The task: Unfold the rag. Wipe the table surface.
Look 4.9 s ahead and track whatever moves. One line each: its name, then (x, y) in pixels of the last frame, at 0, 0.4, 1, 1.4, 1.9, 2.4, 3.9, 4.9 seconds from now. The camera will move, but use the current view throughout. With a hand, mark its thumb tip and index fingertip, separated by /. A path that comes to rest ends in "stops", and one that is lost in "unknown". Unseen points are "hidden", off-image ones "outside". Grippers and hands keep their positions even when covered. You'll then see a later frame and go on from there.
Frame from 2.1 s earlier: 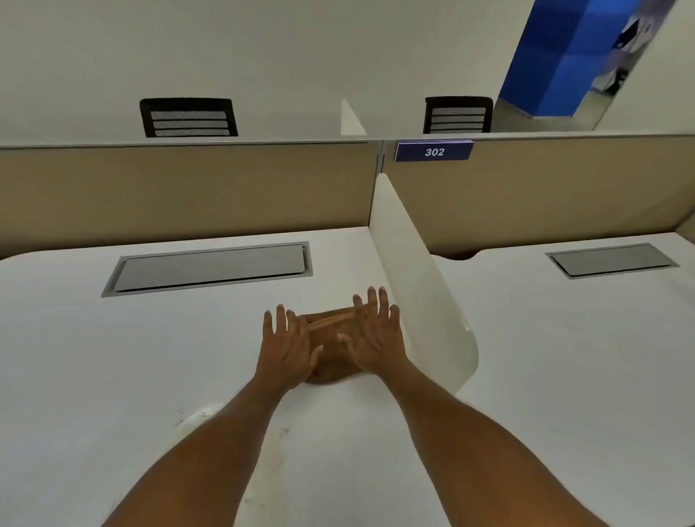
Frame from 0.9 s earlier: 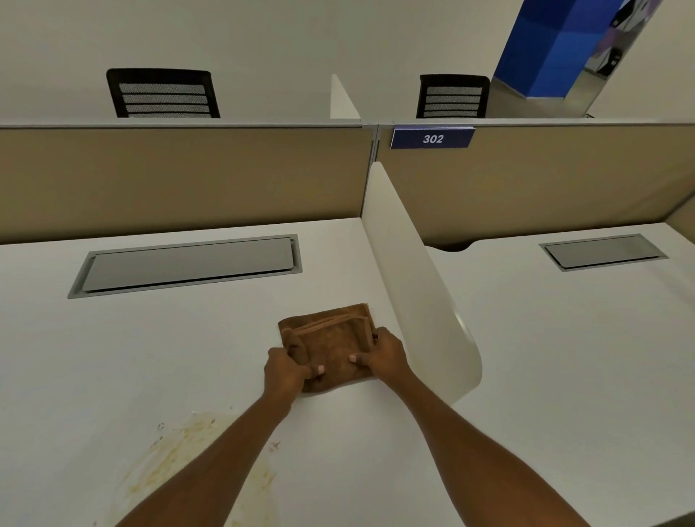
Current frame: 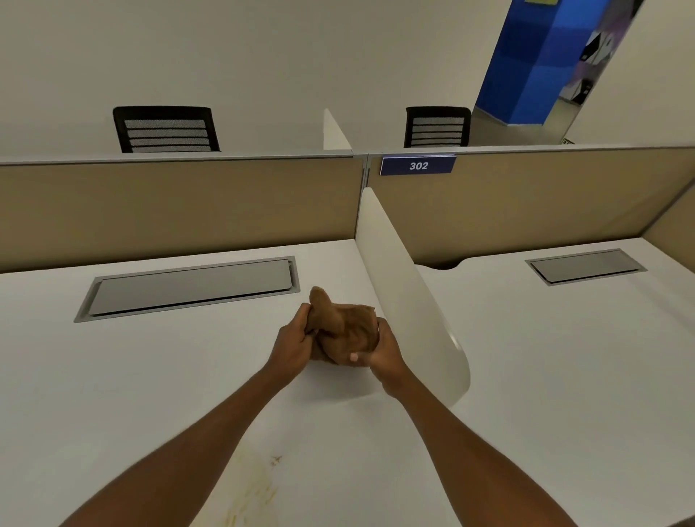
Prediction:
brown rag: (342, 331) (320, 352) (294, 370) (263, 386) outside outside (235, 504) (318, 408)
left hand: (309, 331)/(319, 315) (305, 293)/(327, 270) (301, 302)/(289, 273) (218, 401)/(199, 398) (83, 490)/(89, 485) outside (81, 514)/(73, 483) (75, 500)/(65, 485)
right hand: (348, 357)/(359, 323) (339, 319)/(379, 279) (311, 288)/(313, 295) (287, 294)/(290, 304) (250, 483)/(268, 443) (281, 517)/(295, 500) (193, 480)/(243, 431) (292, 378)/(331, 356)

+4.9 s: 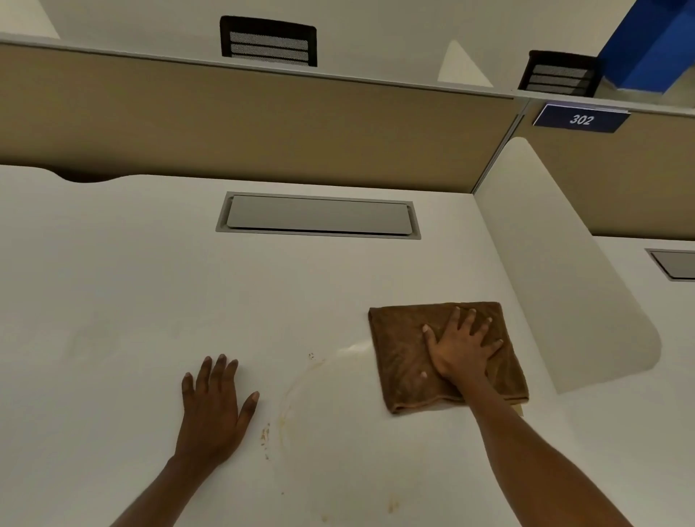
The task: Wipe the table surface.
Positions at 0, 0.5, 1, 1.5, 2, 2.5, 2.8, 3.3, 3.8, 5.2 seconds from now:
brown rag: (447, 356) (443, 347) (343, 366) (309, 429) (309, 500) (390, 516) (413, 493) (439, 415) (422, 349) outside
left hand: (255, 388)/(232, 373) (258, 388)/(231, 375) (256, 386)/(231, 371) (247, 400)/(230, 367) (252, 406)/(233, 368) (252, 412)/(231, 374) (253, 407)/(232, 375) (258, 405)/(235, 375) (260, 403)/(240, 368) (225, 411)/(224, 379)
right hand: (426, 323)/(459, 310) (414, 318)/(440, 301) (306, 352)/(328, 317) (258, 427)/(277, 373) (263, 500)/(290, 430) (363, 484)/(394, 428) (389, 452)/(420, 406) (414, 376)/(446, 349) (389, 318)/(417, 297) outside/(232, 469)

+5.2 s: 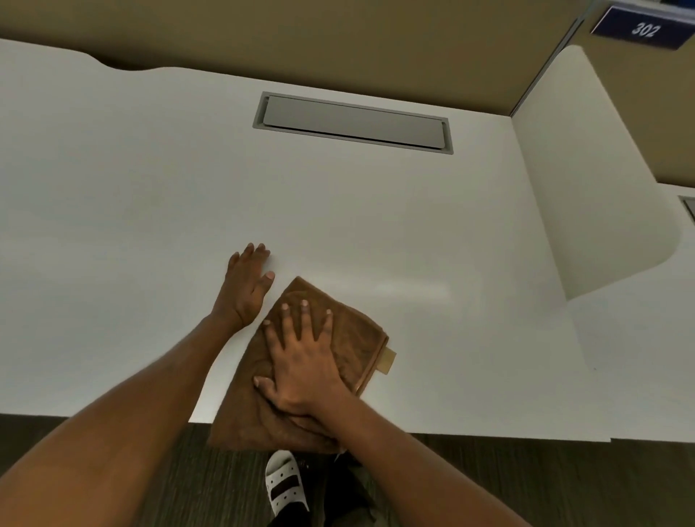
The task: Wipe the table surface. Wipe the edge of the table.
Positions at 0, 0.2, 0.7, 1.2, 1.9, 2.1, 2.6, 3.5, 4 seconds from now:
brown rag: (302, 369) (323, 379) (419, 387) (456, 345) (414, 268) (362, 271) (278, 341) (346, 382) (337, 396)
left hand: (268, 270)/(265, 251) (274, 282)/(264, 256) (279, 286)/(268, 258) (287, 288)/(271, 265) (275, 276)/(271, 252) (269, 274)/(263, 249) (246, 306)/(246, 279) (307, 359)/(285, 348) (309, 371)/(298, 364)
right hand: (256, 372)/(273, 318) (280, 392)/(301, 335) (403, 371)/(429, 331) (446, 306)/(474, 285) (385, 239)/(404, 216) (328, 249)/(345, 219) (242, 321)/(258, 280) (326, 362)/(363, 327) (342, 363)/(348, 348)

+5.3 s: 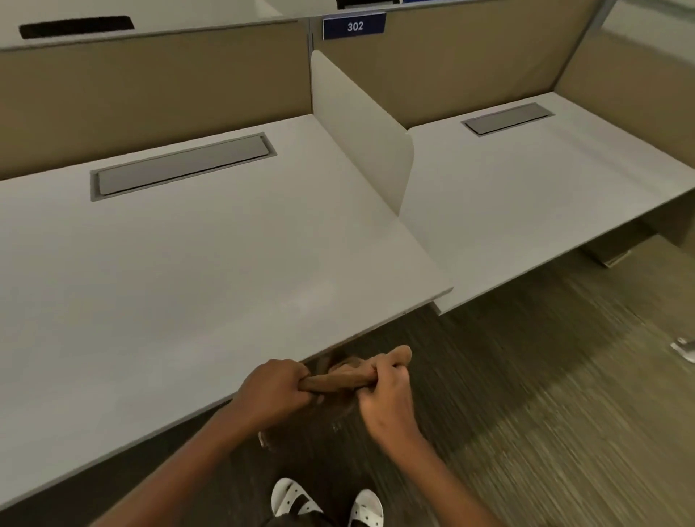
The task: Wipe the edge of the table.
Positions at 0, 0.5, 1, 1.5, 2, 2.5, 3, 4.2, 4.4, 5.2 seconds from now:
brown rag: (335, 393) (317, 399) (278, 369) (285, 360) (281, 360) (312, 345) (346, 330) (421, 293) (415, 295) (351, 334)
left hand: (322, 393)/(309, 396) (306, 395)/(293, 394) (268, 357)/(249, 356) (256, 332)/(263, 314) (255, 327)/(267, 302) (262, 326)/(264, 299) (262, 325)/(263, 296) (335, 292)/(330, 267) (334, 293)/(329, 268) (329, 285)/(329, 268)
right hand: (362, 387)/(359, 374) (343, 389)/(345, 375) (291, 350)/(329, 325) (260, 349)/(312, 380) (258, 341)/(298, 371) (302, 320)/(336, 346) (342, 299)/(373, 332) (415, 268)/(454, 303) (406, 276)/(448, 306) (331, 310)/(381, 341)

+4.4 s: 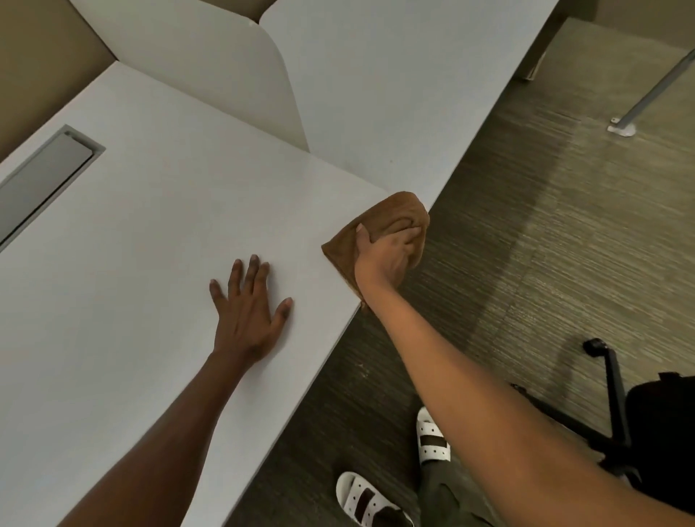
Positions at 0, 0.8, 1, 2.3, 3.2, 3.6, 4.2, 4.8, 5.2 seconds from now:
brown rag: (379, 239) (334, 333) (351, 286) (284, 406) (391, 233) (382, 228) (380, 234) (377, 234) (388, 232)
left hand: (286, 297)/(263, 266) (275, 293)/(263, 267) (275, 290)/(263, 265) (277, 292)/(261, 265) (275, 294)/(258, 266) (275, 294)/(256, 265) (278, 291)/(259, 268) (292, 263)/(267, 265) (383, 195)/(361, 214)
right hand: (357, 224)/(421, 231) (294, 322)/(371, 317) (323, 271)/(393, 273) (256, 412)/(308, 393) (381, 220)/(419, 203) (377, 213)/(411, 190) (367, 217)/(399, 193) (383, 185)/(392, 188) (379, 188)/(380, 175)

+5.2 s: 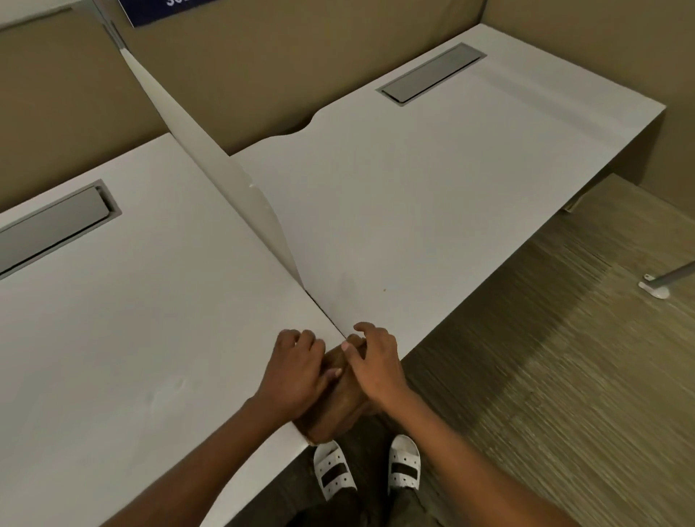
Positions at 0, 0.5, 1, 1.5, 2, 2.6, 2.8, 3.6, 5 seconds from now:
brown rag: (337, 397) (354, 385) (358, 369) (326, 360) (322, 364) (332, 375) (339, 383) (329, 383) (340, 388)
left hand: (339, 362)/(317, 366) (340, 348)/(335, 361) (342, 336)/(337, 341) (286, 316)/(281, 322) (287, 329)/(265, 309) (302, 337)/(276, 304) (305, 337)/(277, 305) (306, 333)/(277, 308) (293, 331)/(269, 308)
right hand: (344, 343)/(354, 324) (366, 345)/(355, 342) (363, 301)/(352, 301) (321, 288)/(311, 281) (289, 304)/(294, 287) (311, 335)/(316, 312) (326, 352)/(329, 331) (311, 335)/(322, 318) (327, 349)/(331, 342)

